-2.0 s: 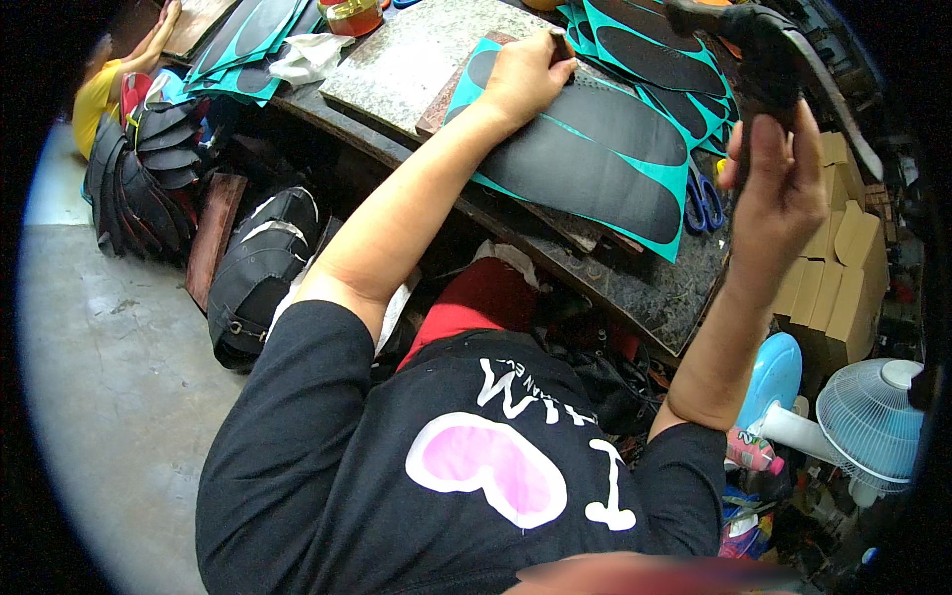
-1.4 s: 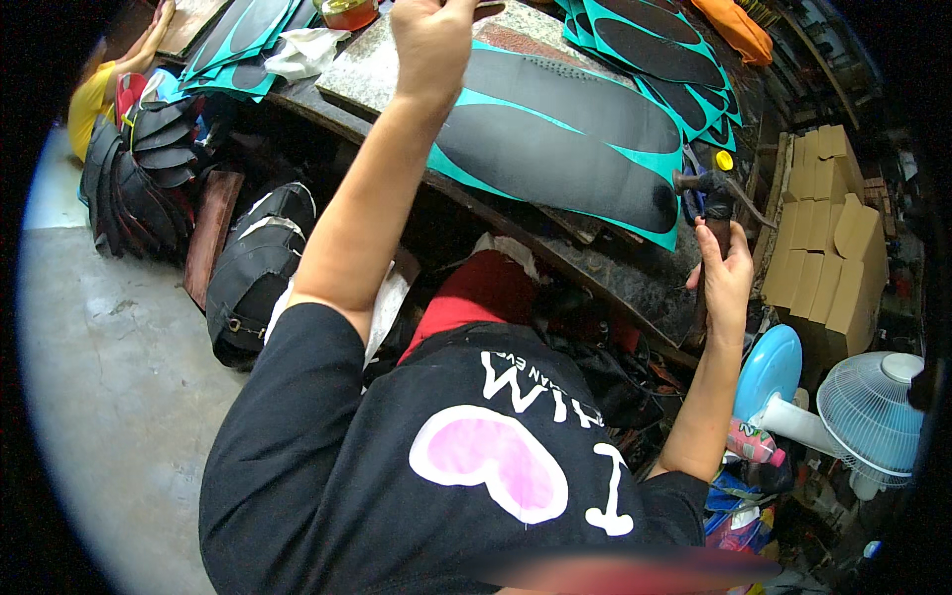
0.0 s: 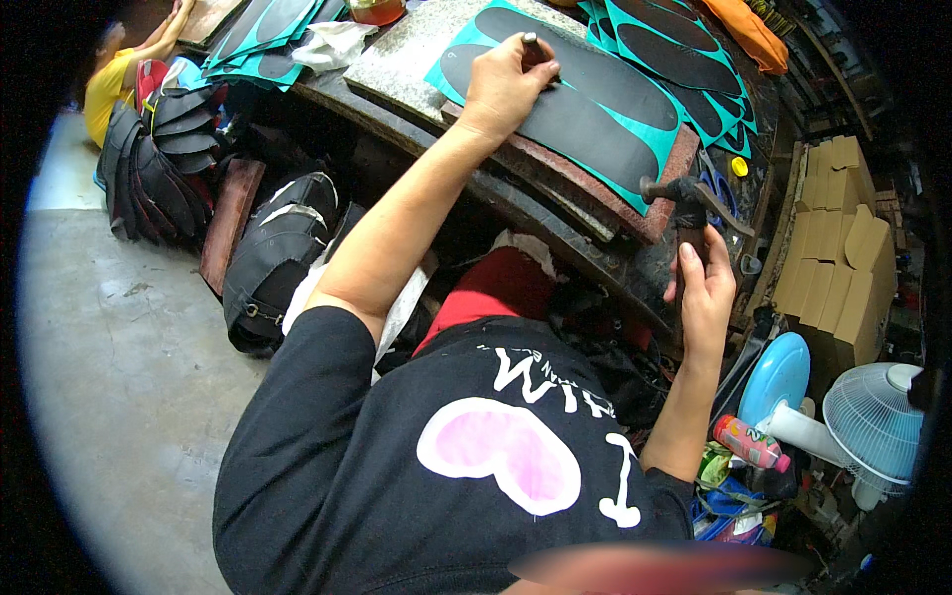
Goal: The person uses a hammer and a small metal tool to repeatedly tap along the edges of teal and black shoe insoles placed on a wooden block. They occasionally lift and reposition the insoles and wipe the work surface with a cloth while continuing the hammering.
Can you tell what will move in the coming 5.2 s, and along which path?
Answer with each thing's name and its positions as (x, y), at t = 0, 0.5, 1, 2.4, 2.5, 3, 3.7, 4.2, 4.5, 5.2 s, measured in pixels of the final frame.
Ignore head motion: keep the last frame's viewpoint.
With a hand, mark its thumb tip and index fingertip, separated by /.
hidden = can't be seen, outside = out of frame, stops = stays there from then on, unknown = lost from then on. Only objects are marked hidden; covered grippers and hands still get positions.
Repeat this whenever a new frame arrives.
cobbler's hammer: (690, 208) (760, 79) (711, 78) (691, 141) (729, 137) (693, 176) (686, 190) stops
small metal punch: (534, 52) (560, 61) (554, 62) (578, 78) (585, 84) (555, 62) (540, 64) (520, 49) (564, 68) (443, 43)
left hand: (554, 63)/(547, 57) (571, 72)/(563, 61) (568, 71)/(559, 62) (596, 87)/(589, 82) (597, 88)/(590, 80) (577, 64)/(573, 60) (558, 70)/(553, 64) (541, 47)/(534, 44) (572, 64)/(573, 64) (457, 39)/(454, 34)
right hand: (687, 244)/(694, 220) (736, 142)/(758, 104) (705, 129)/(722, 98) (690, 171)/(709, 152) (722, 186)/(736, 165) (692, 209)/(707, 191) (685, 222)/(703, 203) stops

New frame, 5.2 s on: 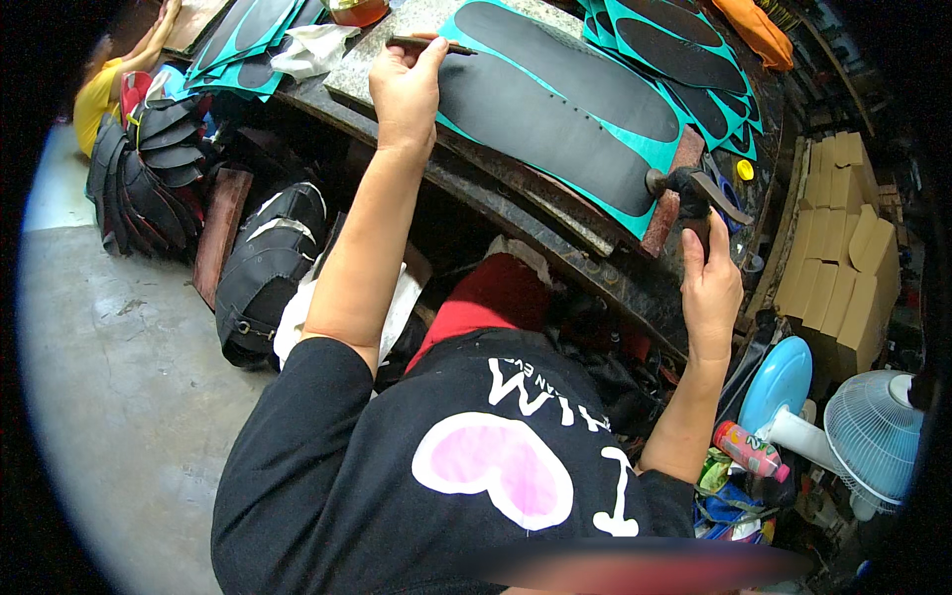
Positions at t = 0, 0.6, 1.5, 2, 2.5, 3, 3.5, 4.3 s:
cobbler's hammer: (693, 198) (693, 194) (692, 195) (691, 197) (693, 197) (692, 194) (693, 193) (707, 182)
small metal punch: (427, 45) (534, 71) (581, 83) (514, 61) (538, 68) (567, 84) (588, 97) (520, 49)
left hand: (441, 39)/(438, 34) (552, 79)/(545, 72) (593, 98)/(583, 85) (529, 67)/(522, 62) (553, 78)/(546, 66) (580, 93)/(573, 82) (601, 107)/(594, 100) (541, 57)/(536, 52)

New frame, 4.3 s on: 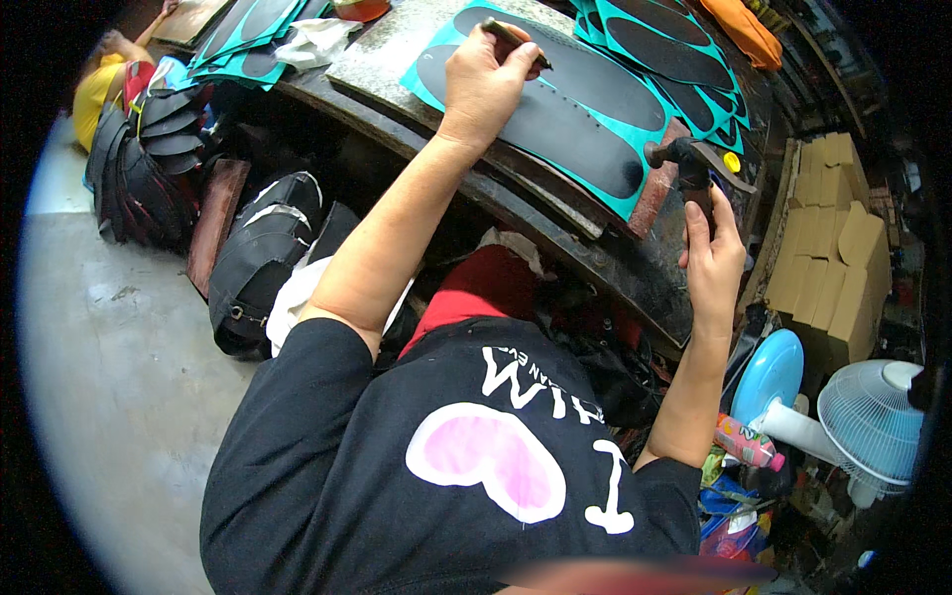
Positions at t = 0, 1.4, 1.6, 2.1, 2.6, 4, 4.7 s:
cobbler's hammer: (693, 170) (702, 118) (794, 125) (781, 125) (735, 127) (704, 105) (767, 132)
small metal punch: (515, 43) (540, 65) (556, 70) (561, 75) (570, 83) (536, 67) (563, 76)
left hand: (534, 51)/(529, 46) (558, 70)/(551, 64) (570, 82)/(563, 68) (574, 85)/(565, 76) (583, 92)/(577, 83) (551, 71)/(544, 65) (578, 91)/(569, 76)
right hand: (690, 205)/(703, 183) (697, 159)/(715, 137) (766, 182)/(786, 145) (751, 188)/(770, 152) (725, 180)/(737, 155) (701, 157)/(715, 132) (725, 172)/(742, 136)

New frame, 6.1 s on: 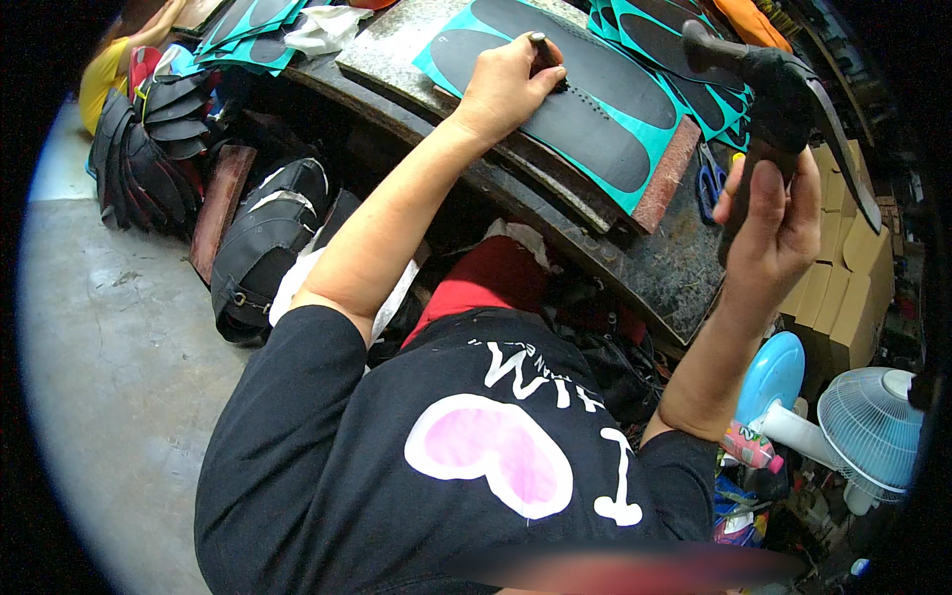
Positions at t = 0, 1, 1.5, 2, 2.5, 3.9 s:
cobbler's hammer: (779, 110) (751, 125) (705, 143) (736, 104) (775, 127) (684, 183)
small metal punch: (546, 57) (569, 71) (530, 43) (572, 70) (565, 70) (469, 18)
left hand: (566, 70)/(556, 61) (583, 82)/(575, 74) (556, 53)/(548, 49) (578, 81)/(573, 69) (581, 84)/(573, 73) (493, 21)/(487, 21)
right hand: (742, 158)/(757, 122) (740, 178)/(753, 150) (699, 177)/(711, 159) (699, 148)/(719, 117) (747, 177)/(764, 145) (684, 207)/(702, 190)

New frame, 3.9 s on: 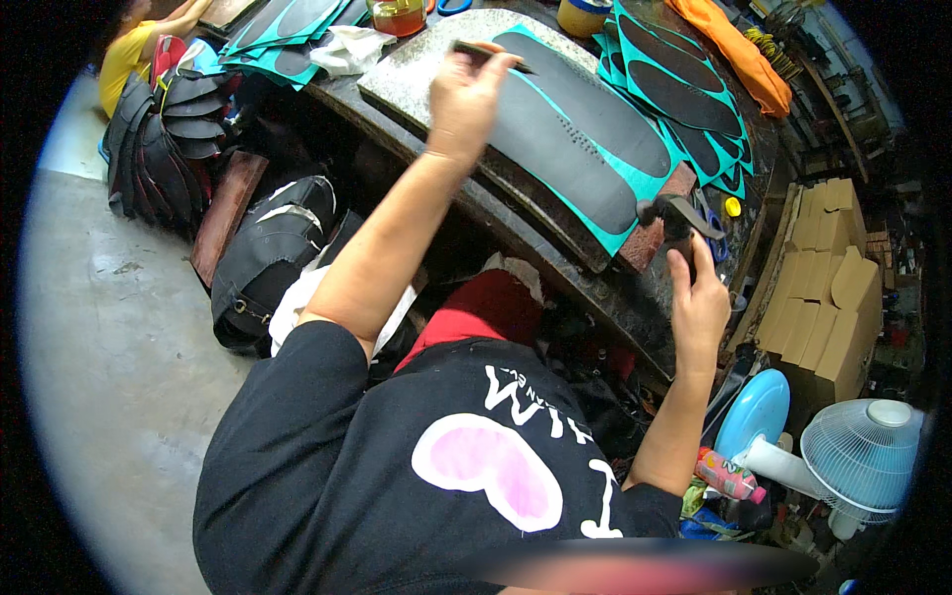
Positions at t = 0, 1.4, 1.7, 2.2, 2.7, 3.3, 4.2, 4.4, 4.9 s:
cobbler's hammer: (677, 226) (680, 235) (678, 236) (682, 260) (704, 177) (681, 225) (669, 216) (660, 218) (656, 217)
small metal punch: (488, 57) (296, 20) (344, 44) (497, 149) (479, 63) (477, 87) (605, 73) (745, 166) (747, 174)
teal and black insole sheet: (577, 137) (669, 75) stops
teal and black insole sheet: (280, 25) (301, 25) (293, 34) (586, 125) (579, 140) (569, 172) (573, 185) stops
left hand: (510, 62)/(504, 60) (329, 20)/(295, 13) outside (470, 142)/(498, 135) (495, 98)/(471, 67) (487, 129)/(474, 85) (627, 96)/(607, 78) (736, 182)/(742, 174) (740, 188)/(747, 180)
right hand: (675, 249)/(694, 233) (673, 264)/(691, 254) (672, 264)/(691, 249) (683, 286)/(694, 271) (695, 199)/(689, 201) (676, 248)/(667, 251) (655, 242)/(680, 238) (648, 247)/(674, 242) (645, 246)/(670, 245)

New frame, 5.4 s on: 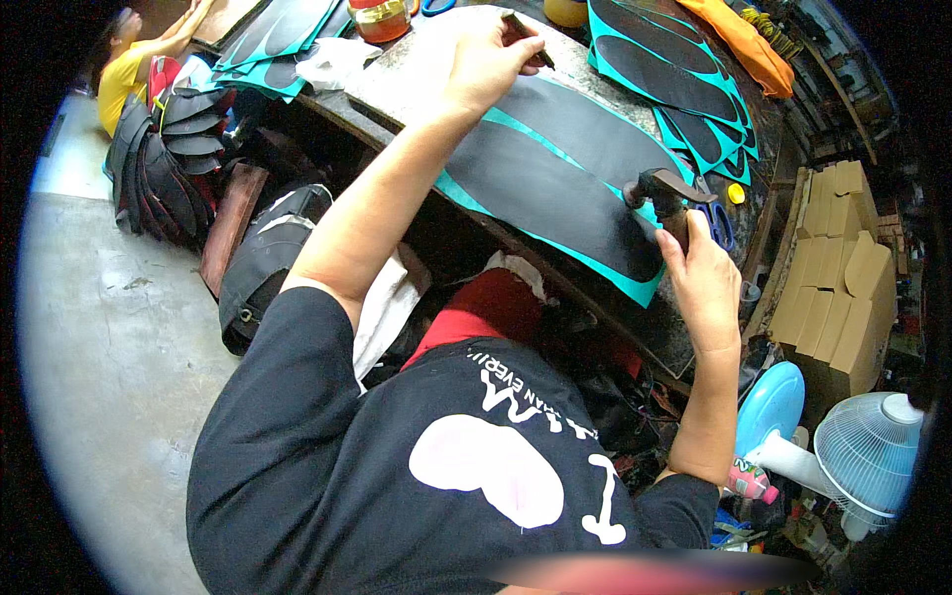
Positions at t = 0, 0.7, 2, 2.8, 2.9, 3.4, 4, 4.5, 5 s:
cobbler's hammer: (669, 201) (707, 43) (751, 64) (680, 116) (700, 125) (699, 129) (700, 139) (687, 155) hidden
small metal punch: (528, 39) (560, 62) (571, 63) (590, 73) (565, 66) (587, 70) (581, 67) (528, 21) (557, 55)
left hand: (545, 37)/(544, 34) (564, 72)/(553, 64) (581, 75)/(574, 66) (593, 78)/(585, 68) (585, 70)/(580, 69) (595, 84)/(594, 80) (601, 69)/(601, 69) (541, 26)/(538, 24) (567, 59)/(560, 52)
right hand: (662, 232)/(685, 228) (672, 94)/(690, 65) (709, 110)/(731, 83) (676, 142)/(698, 122) (696, 147)/(717, 130) (695, 151)/(715, 134) (696, 161)/(714, 147) (686, 178)/(707, 167) unknown

